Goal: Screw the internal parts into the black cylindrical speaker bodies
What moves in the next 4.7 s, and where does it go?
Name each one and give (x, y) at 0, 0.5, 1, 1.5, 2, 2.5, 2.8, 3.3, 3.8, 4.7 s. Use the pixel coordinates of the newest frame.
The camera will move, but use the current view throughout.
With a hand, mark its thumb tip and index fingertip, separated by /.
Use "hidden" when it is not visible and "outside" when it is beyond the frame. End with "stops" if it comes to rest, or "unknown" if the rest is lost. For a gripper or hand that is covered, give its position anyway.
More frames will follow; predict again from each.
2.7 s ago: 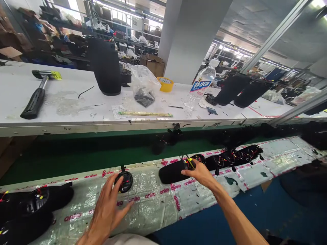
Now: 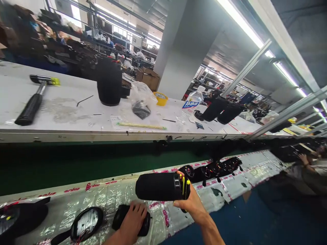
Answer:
black cylindrical speaker body: (131, 220) (129, 194) (125, 202) (123, 199) stops
black cylindrical speaker body: (160, 186) (166, 190) (142, 199) stops
black cylindrical speaker body: (161, 146) (161, 146) (163, 151) (165, 157) (168, 164) (161, 210) (156, 228) outside outside outside
yellow and black hand tool: (186, 188) (179, 186) (150, 192) (169, 185) (189, 177) (197, 209) (188, 209) (168, 208) outside outside
left hand: (142, 235)/(148, 209) (128, 201)/(127, 185) (122, 208)/(128, 185) unknown
right hand: (173, 202)/(176, 171) (168, 205)/(172, 179) (142, 206)/(148, 181) unknown

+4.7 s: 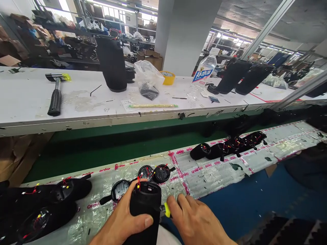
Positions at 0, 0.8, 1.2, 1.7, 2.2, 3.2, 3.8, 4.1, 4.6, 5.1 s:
yellow and black hand tool: (167, 210) (166, 211) (167, 204) (169, 207) (170, 210) (168, 208) (170, 208) (170, 210) (182, 195) (179, 195)
left hand: (153, 215)/(147, 182) (157, 216)/(150, 183) (147, 209)/(152, 184) (149, 210)/(155, 181) (153, 214)/(154, 185) (159, 210)/(152, 181) (159, 213)/(153, 183) (158, 215)/(154, 183) (157, 208)/(150, 181) (138, 207)/(160, 186)
right hand: (179, 213)/(168, 202) (180, 213)/(169, 200) (168, 208)/(168, 204) (172, 210)/(173, 208) (185, 213)/(175, 210) (171, 210)/(169, 207) (174, 209)/(168, 208) (174, 213)/(171, 210) (173, 199)/(170, 190) (172, 208)/(172, 203)

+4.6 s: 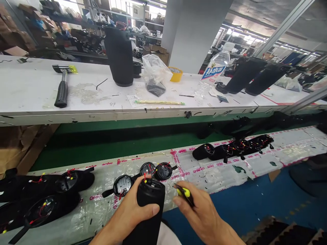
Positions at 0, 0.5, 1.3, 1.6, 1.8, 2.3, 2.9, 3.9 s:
black cylindrical speaker body: (147, 213) (152, 210) (146, 210) (146, 211) (146, 212) (146, 210) (147, 207) (146, 202)
yellow and black hand tool: (185, 194) (182, 194) (168, 203) (168, 204) (169, 205) (166, 205) (165, 199) (160, 198)
left hand: (160, 206)/(152, 178) (141, 204)/(163, 184) (146, 199)/(151, 182) (146, 199)/(149, 182) (148, 202)/(151, 186) (150, 202)/(147, 176) (145, 194)/(145, 175) (148, 190)/(138, 166)
right hand: (176, 198)/(173, 189) (175, 207)/(175, 201) (173, 203)/(170, 204) (177, 206)/(172, 205) (182, 207)/(173, 207) (181, 210)/(171, 205) (165, 201)/(167, 199) (160, 202)/(161, 203)

